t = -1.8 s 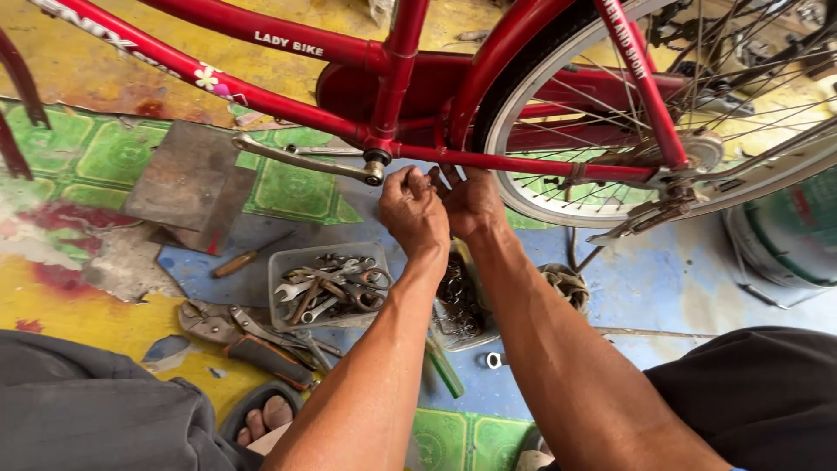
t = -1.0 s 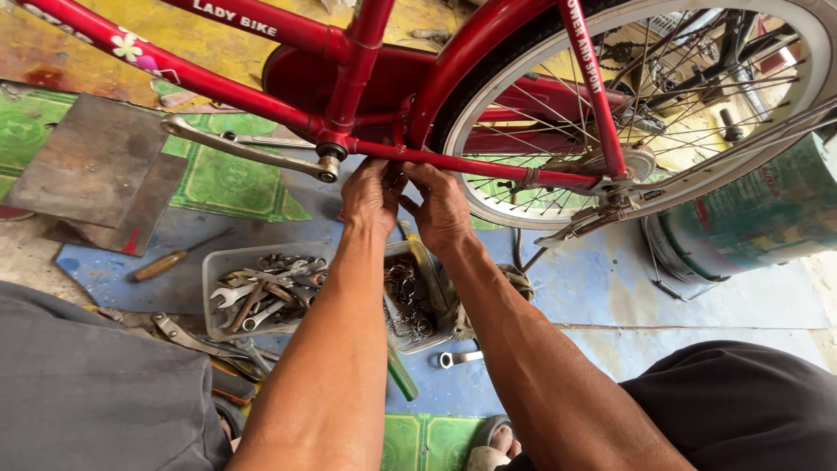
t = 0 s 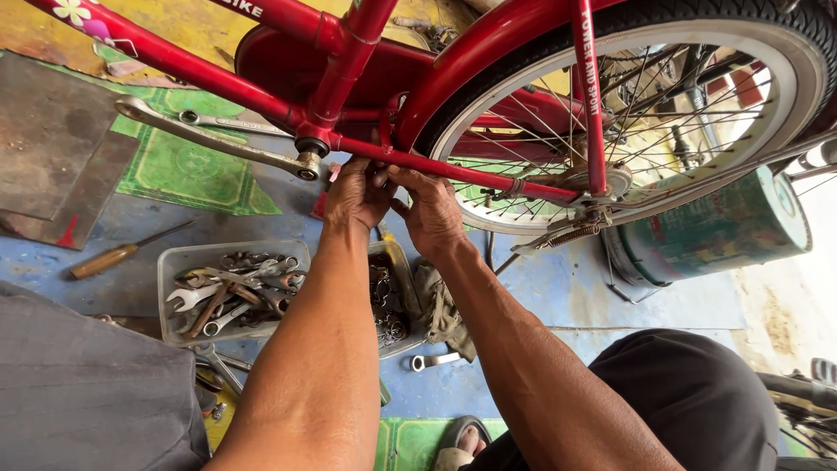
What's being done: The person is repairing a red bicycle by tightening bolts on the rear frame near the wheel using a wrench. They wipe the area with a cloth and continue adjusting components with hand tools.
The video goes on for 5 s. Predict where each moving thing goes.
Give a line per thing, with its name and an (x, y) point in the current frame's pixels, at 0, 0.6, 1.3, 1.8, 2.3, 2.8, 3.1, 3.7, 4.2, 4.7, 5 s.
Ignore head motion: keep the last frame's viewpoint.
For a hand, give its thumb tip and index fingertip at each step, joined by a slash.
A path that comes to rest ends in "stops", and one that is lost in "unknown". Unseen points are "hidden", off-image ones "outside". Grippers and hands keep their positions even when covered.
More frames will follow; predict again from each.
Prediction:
left hand: (376, 128)/(378, 137) (376, 125)/(377, 147) (367, 127)/(367, 135) (377, 137)/(379, 128) (373, 141)/(368, 135) (368, 139)/(370, 139) (368, 144)/(369, 142) (367, 142)/(369, 136) (370, 144)/(367, 144) (371, 142)/(364, 158) (371, 142)/(364, 157)
right hand: (395, 173)/(397, 172) (424, 149)/(405, 149) (379, 157)/(377, 153) (393, 155)/(386, 151) (384, 149)/(383, 153) (382, 153)/(378, 150) stops

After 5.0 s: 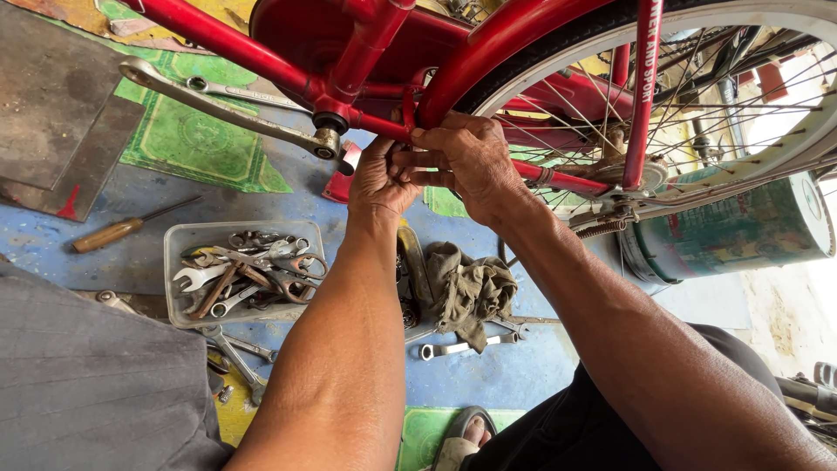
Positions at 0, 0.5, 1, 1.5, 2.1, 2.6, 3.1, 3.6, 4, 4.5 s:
left hand: (401, 117)/(393, 133) (402, 118)/(392, 134) (404, 115)/(396, 125) (396, 117)/(392, 124) (402, 115)/(396, 122) (401, 120)/(395, 122) (401, 120)/(411, 109) stops

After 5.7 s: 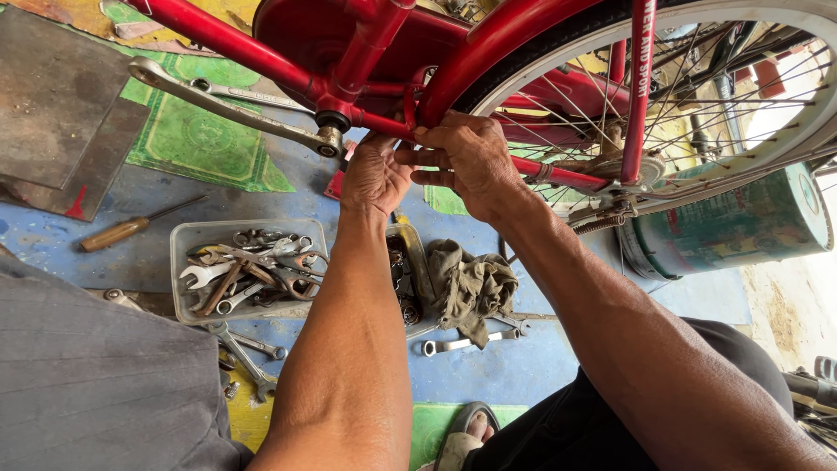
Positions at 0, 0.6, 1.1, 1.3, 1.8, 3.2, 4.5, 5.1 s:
left hand: (401, 115)/(408, 100) (405, 113)/(411, 102) (399, 120)/(406, 110) (403, 110)/(411, 106) (405, 111)/(414, 104) (401, 111)/(410, 100) (353, 120)/(393, 113) (378, 117)/(397, 129)

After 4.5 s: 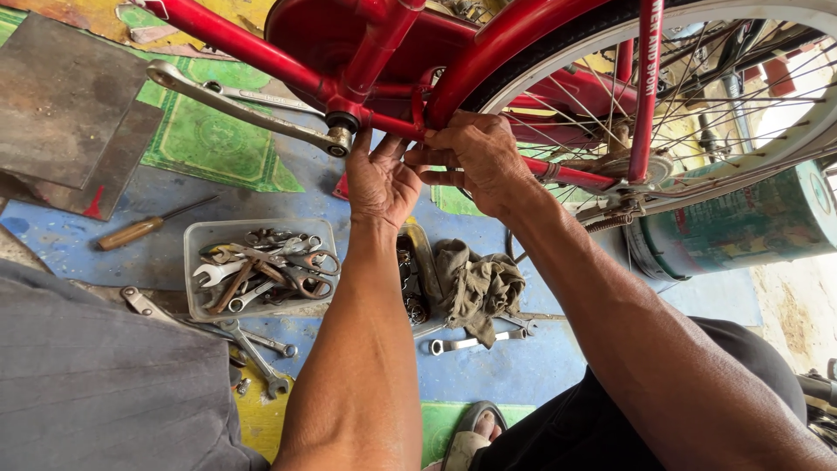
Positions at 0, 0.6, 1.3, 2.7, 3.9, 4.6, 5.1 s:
left hand: (365, 120)/(405, 113) (390, 117)/(408, 128) (410, 99)/(419, 108) (411, 100)/(416, 106) (393, 107)/(417, 110) (424, 116)/(428, 103) (422, 120)/(432, 110)
right hand: (432, 134)/(423, 129) (432, 136)/(425, 132) (434, 135)/(422, 125) (432, 136)/(429, 136) (431, 135)/(423, 126) (438, 129)/(424, 123) (414, 146)/(436, 146)

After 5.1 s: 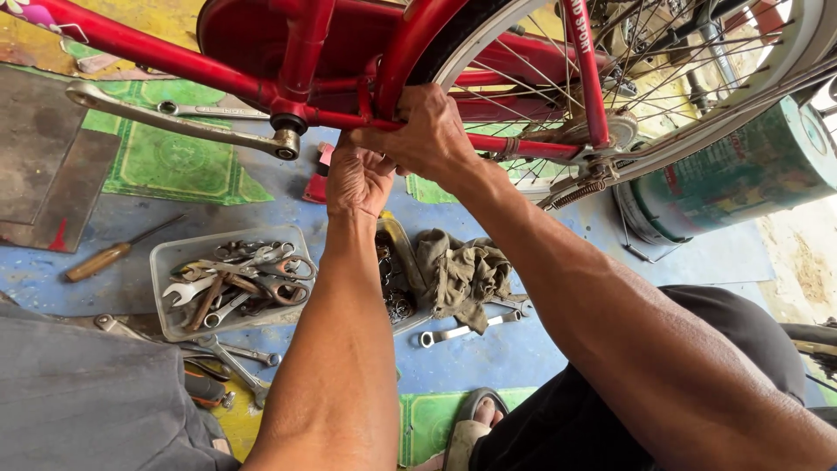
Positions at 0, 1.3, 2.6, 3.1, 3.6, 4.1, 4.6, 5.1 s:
left hand: (365, 109)/(377, 98) (356, 107)/(367, 92) (363, 112)/(362, 93) (362, 112)/(362, 95) (360, 110)/(362, 93) (364, 111)/(359, 93) (358, 109)/(372, 101) (362, 111)/(366, 94)
right hand: (358, 137)/(384, 134) (363, 126)/(370, 124) (363, 126)/(372, 129) (362, 125)/(373, 128) (364, 123)/(369, 122) stops

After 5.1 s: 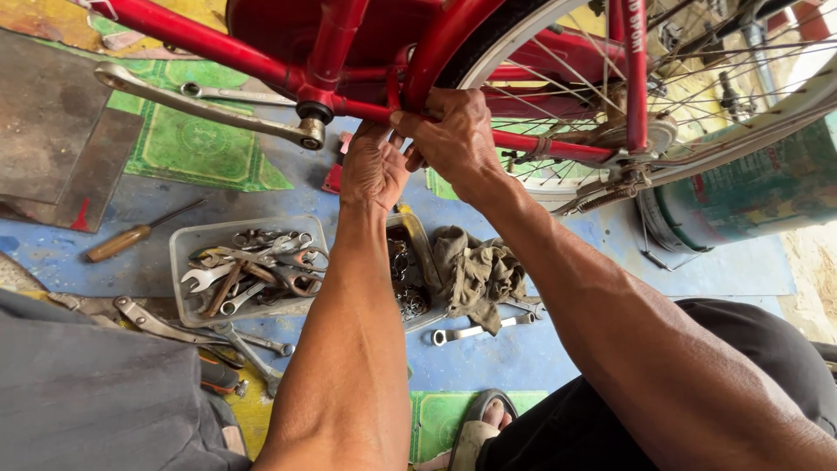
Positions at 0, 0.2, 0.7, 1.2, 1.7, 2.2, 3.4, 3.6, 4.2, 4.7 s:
left hand: (392, 103)/(397, 84) (397, 111)/(398, 85) (394, 105)/(394, 89) (393, 103)/(393, 86) (389, 107)/(394, 88) (389, 103)/(402, 91) (405, 103)/(407, 85) (404, 98)/(406, 81) (399, 107)/(409, 96) (397, 109)/(403, 102)
right hand: (396, 116)/(399, 110) (397, 118)/(399, 116) (396, 118)/(401, 115) (395, 116)/(399, 114) (394, 125)/(399, 121) (388, 123)/(392, 109) (405, 115)/(408, 116) (403, 117)/(406, 119) (410, 112)/(423, 89) (406, 135)/(425, 91)

